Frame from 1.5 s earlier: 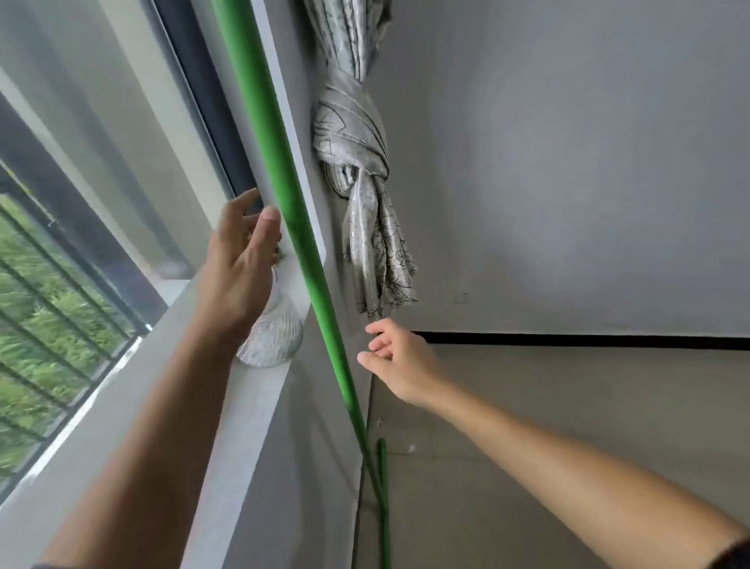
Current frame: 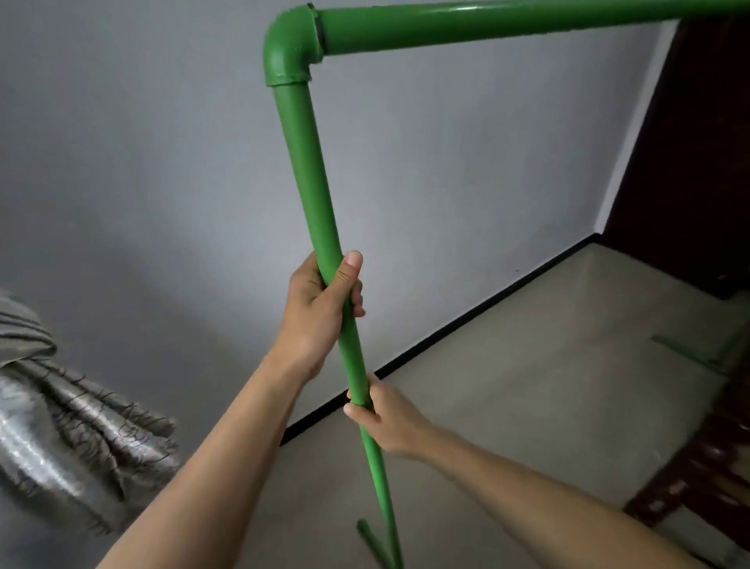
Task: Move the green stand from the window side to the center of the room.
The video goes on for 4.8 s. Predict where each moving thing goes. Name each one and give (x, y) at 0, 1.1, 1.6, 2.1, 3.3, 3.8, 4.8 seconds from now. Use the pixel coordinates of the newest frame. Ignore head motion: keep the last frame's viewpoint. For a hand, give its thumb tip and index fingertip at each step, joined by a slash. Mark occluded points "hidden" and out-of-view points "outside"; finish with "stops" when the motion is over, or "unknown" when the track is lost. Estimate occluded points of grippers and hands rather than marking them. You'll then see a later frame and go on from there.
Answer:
green pipe rack stand: (342, 299) (544, 213) (594, 183) (603, 164) (533, 157) (501, 147) outside
left hand: (356, 251)/(353, 274) (559, 174)/(558, 169) (615, 145)/(612, 141) (619, 129)/(618, 126) (549, 114)/(543, 119) (513, 112)/(509, 117) (567, 214)/(568, 216)
right hand: (345, 403)/(353, 400) (516, 265)/(527, 268) (569, 230)/(577, 233) (581, 204)/(590, 207) (529, 181)/(530, 181) (499, 173)/(502, 175) (649, 220)/(646, 222)

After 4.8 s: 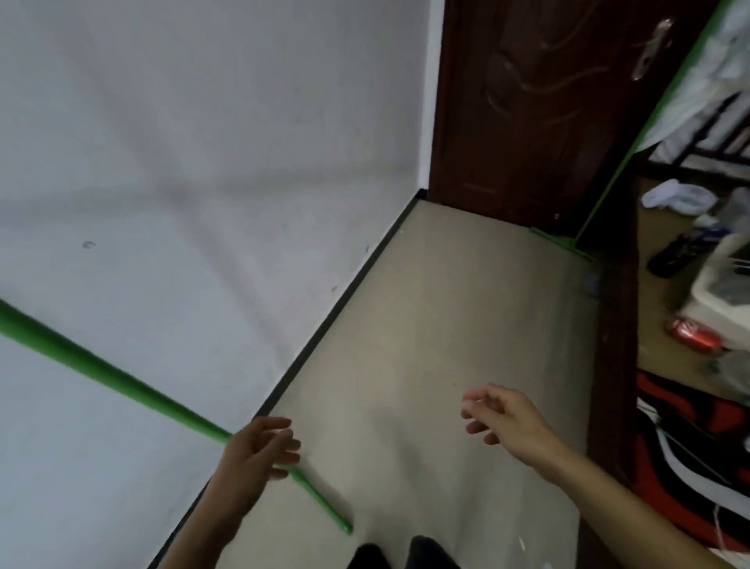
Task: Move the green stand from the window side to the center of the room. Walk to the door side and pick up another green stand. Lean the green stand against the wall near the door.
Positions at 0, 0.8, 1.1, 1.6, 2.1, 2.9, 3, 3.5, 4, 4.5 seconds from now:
green pipe rack stand: (123, 382) (123, 382) (123, 382) (123, 382) (123, 382) (685, 11) (672, 9) (593, 6) (525, 4) outside
left hand: (286, 435)/(294, 431) (473, 208)/(478, 209) (524, 180)/(529, 181) (560, 119)/(563, 119) (581, 67)/(585, 67) (585, 63)/(586, 62) (581, 62)/(582, 62) (540, 47)/(540, 47) outside outside
right hand: (467, 405)/(461, 405) (630, 272)/(624, 273) (664, 231)/(659, 231) (674, 127)/(668, 127) (684, 68)/(684, 72) (669, 25)/(670, 31) (656, 23)/(655, 29) (581, 24)/(583, 31) (522, 27)/(523, 29) (479, 22)/(478, 24)

